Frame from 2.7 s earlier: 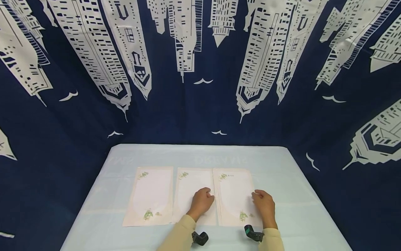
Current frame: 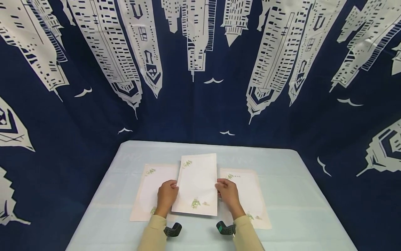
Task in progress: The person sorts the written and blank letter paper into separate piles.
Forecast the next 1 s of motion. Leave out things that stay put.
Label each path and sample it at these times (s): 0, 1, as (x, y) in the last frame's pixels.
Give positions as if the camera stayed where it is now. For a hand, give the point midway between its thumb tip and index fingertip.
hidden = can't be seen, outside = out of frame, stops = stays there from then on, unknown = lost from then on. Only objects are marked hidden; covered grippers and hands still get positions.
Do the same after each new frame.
blank floral letter paper: (197, 184) (159, 190)
left hand: (181, 185) (143, 193)
right hand: (220, 183) (184, 189)

